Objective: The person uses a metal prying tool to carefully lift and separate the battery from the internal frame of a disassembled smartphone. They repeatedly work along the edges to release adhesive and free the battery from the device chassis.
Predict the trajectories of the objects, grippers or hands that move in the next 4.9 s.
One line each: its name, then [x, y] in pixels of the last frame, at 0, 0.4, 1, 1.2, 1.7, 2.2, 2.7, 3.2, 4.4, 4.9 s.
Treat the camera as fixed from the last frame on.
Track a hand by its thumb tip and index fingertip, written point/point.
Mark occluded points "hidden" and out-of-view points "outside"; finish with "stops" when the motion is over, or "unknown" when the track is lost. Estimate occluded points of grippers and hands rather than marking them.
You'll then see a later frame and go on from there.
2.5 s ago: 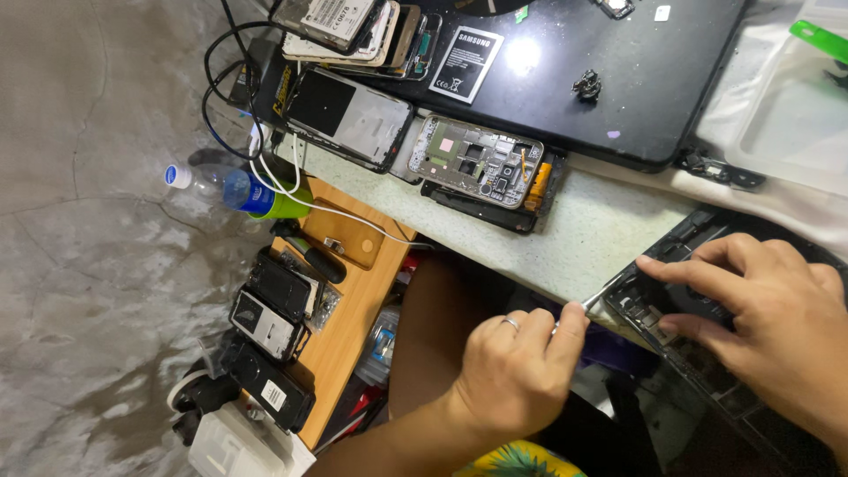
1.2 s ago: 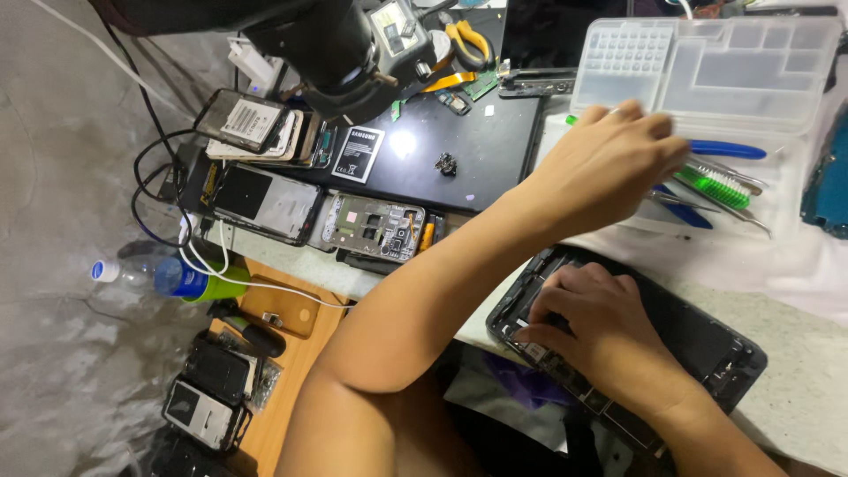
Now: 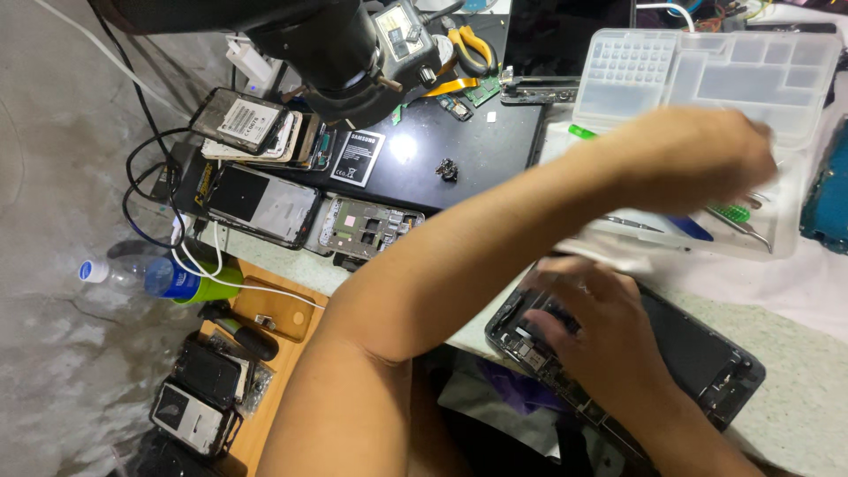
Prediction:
curved metal tweezers: [735, 225] [673, 240] [556, 268] [509, 280] [457, 332] [462, 333] stops
green plastic brush: [669, 176] [616, 187] stops
left hand: [740, 181]/[731, 180] [806, 207]/[787, 208] [663, 104]/[646, 80] [527, 265]/[535, 243] [448, 348]/[466, 323] [452, 355]/[467, 325] [461, 349]/[471, 330] [463, 352]/[472, 329] [465, 351]/[475, 331] [470, 352]/[479, 329]
right hand: [529, 316]/[542, 293] [529, 319]/[537, 294] [527, 330]/[539, 310] [525, 338]/[524, 301] [517, 335]/[521, 294] [515, 334]/[523, 300] [523, 333]/[528, 297] stops

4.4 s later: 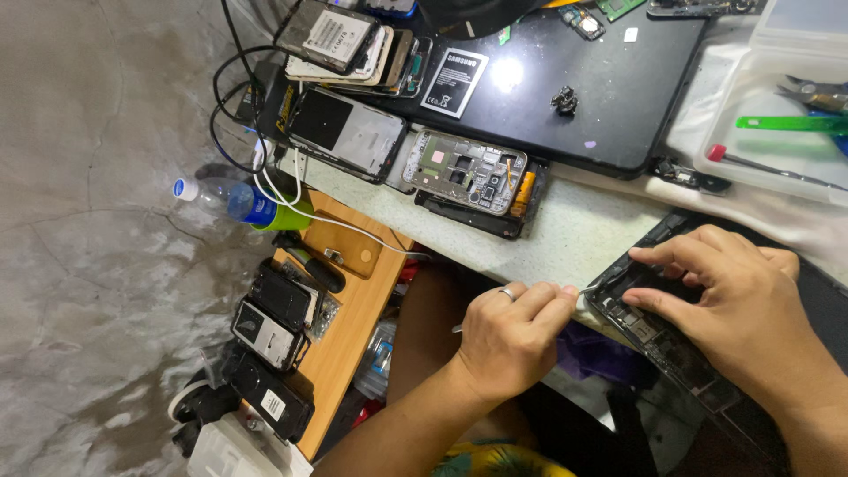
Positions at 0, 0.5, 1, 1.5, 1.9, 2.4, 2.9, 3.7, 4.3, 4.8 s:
curved metal tweezers: [572, 294] [575, 290] [572, 291] [572, 294] [585, 293] [585, 289] [556, 302] [582, 326] [604, 323] [619, 341]
left hand: [557, 309]/[574, 288] [562, 310]/[577, 286] [555, 307]/[574, 286] [555, 310]/[574, 288] [572, 314]/[585, 290] [567, 314]/[581, 287] [561, 314]/[559, 286] [595, 341]/[591, 310] [604, 339]/[593, 316] [614, 379]/[620, 351]
right hand: [631, 296]/[641, 255] [631, 297]/[641, 255] [631, 297]/[640, 257] [629, 298]/[638, 257] [625, 298]/[640, 257] [627, 298]/[639, 258] [625, 293]/[635, 257] [627, 335]/[623, 306] [642, 334]/[637, 305] [664, 321]/[657, 306]

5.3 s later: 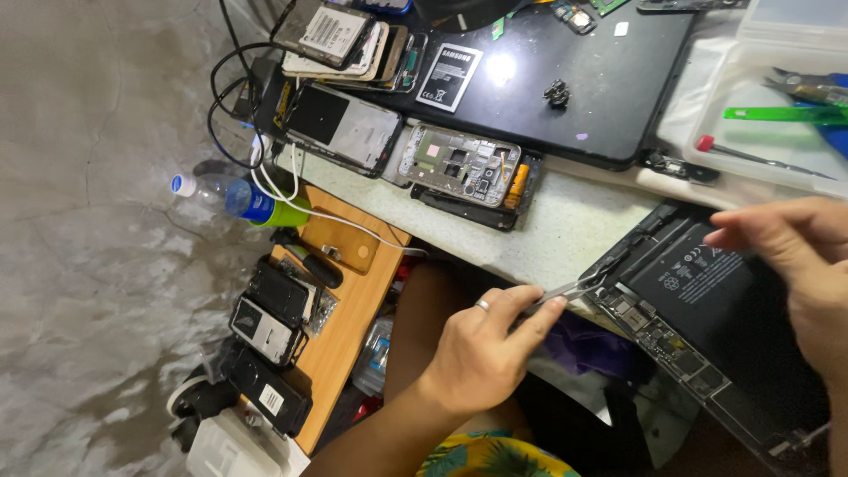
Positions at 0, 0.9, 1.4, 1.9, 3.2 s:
curved metal tweezers: [556, 294] [558, 287] [555, 274] [543, 263] [547, 248]
left hand: [525, 332]/[560, 298] [538, 327]/[576, 282] [526, 322]/[550, 269] [526, 276]/[549, 253] [512, 257]/[537, 243]
right hand: [754, 216]/[732, 222] [676, 251]/[665, 245] [650, 271]/[653, 255] [631, 293]/[630, 259] [615, 265]/[620, 259]

